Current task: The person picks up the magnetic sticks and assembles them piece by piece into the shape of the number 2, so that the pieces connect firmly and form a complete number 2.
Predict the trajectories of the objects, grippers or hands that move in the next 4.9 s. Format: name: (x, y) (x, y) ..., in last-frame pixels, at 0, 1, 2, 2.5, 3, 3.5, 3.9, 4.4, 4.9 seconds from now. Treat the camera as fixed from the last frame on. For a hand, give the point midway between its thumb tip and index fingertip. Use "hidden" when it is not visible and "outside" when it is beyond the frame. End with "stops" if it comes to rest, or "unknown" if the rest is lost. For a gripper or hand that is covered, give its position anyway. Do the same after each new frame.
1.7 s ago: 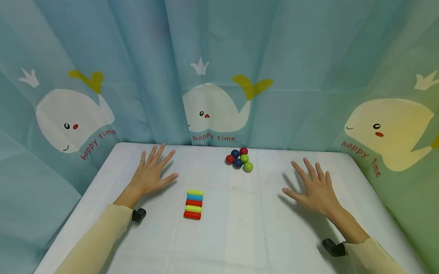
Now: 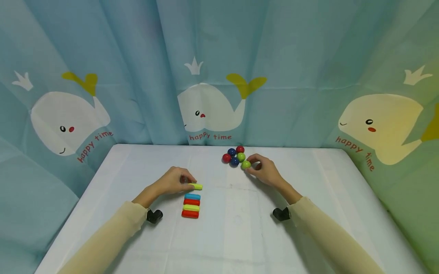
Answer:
yellow magnetic stick: (195, 186) (203, 180) (242, 176) stops
green magnetic ball: (246, 165) (253, 175) stops
left hand: (203, 186) (212, 181) (249, 176) (252, 175) (254, 175) (254, 175) (252, 173) (241, 163) (244, 165)
right hand: (255, 165) (263, 175) (269, 177) stops

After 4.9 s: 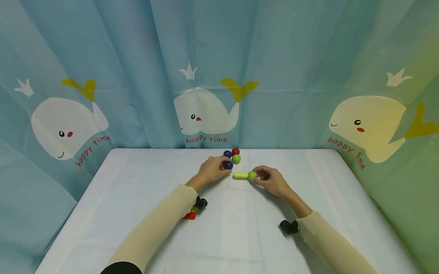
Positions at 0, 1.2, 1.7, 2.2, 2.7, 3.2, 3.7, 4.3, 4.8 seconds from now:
yellow magnetic stick: (240, 176) (240, 175) (241, 176) (232, 175) (207, 172) (202, 171) stops
green magnetic ball: (252, 176) (252, 176) (252, 176) (244, 176) (218, 173) (213, 171) stops
dark blue magnetic ball: (228, 165) (226, 174) (229, 174) (221, 174) (196, 171) (191, 169) stops
left hand: (240, 166) (236, 174) (240, 175) (231, 174) (206, 171) (201, 170) stops
right hand: (261, 176) (261, 177) (261, 177) (254, 176) (253, 177) (232, 178) (201, 190) (196, 195) (202, 198)

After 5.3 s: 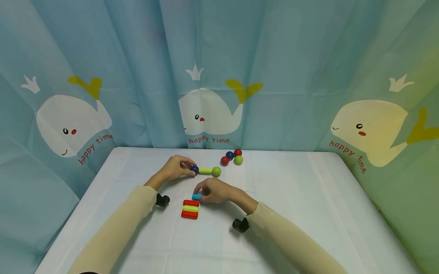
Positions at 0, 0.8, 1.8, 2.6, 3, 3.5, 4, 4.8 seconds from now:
light blue magnetic stick: (198, 197) (211, 195) (229, 184) (225, 182) stops
right hand: (206, 198) (217, 196) (237, 182) stops

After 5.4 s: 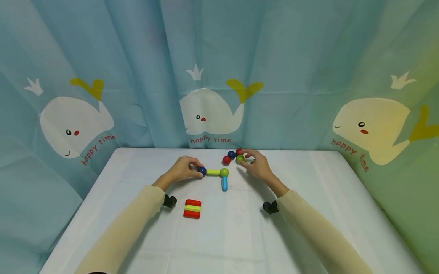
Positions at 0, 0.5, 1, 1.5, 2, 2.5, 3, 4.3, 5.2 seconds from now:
yellow magnetic stick: (213, 173) (214, 173) (214, 172) (216, 173) (216, 173) (217, 172) (219, 171) (222, 171) (224, 173)
green magnetic ball: (224, 173) (225, 173) (225, 173) (227, 174) (227, 173) (228, 172) (230, 171) stops
green magnetic ball: (240, 159) (240, 159) (240, 160) (244, 167) (247, 184) (239, 195) stops
left hand: (212, 172) (212, 172) (213, 172) (215, 172) (215, 172) (216, 171) (218, 170) (241, 183) (243, 184)
right hand: (248, 157) (248, 158) (249, 160) (252, 166) (256, 184) (248, 196) stops

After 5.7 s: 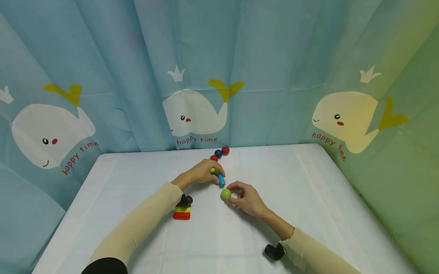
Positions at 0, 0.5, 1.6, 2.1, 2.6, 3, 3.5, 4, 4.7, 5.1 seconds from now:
red magnetic stick: (183, 203) (183, 203) (183, 203) (183, 203) (183, 203) (183, 203) (183, 203) (182, 199) (184, 196) (198, 188)
left hand: (231, 180) (231, 179) (229, 178) (227, 176) (224, 169) (200, 170) (192, 196) (192, 198) (194, 196) (208, 190)
right hand: (235, 195) (235, 192) (231, 191) stops

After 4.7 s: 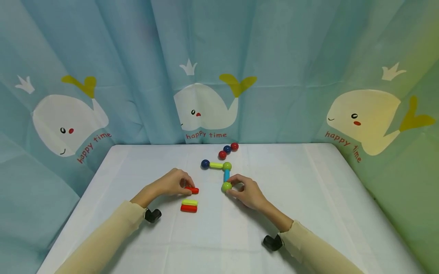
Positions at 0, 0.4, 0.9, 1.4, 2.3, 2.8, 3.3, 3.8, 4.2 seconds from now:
red magnetic stick: (192, 190) (206, 184) (214, 182) stops
left hand: (202, 191) (216, 186) (223, 184) (223, 183) (227, 183) (229, 166) (231, 151) stops

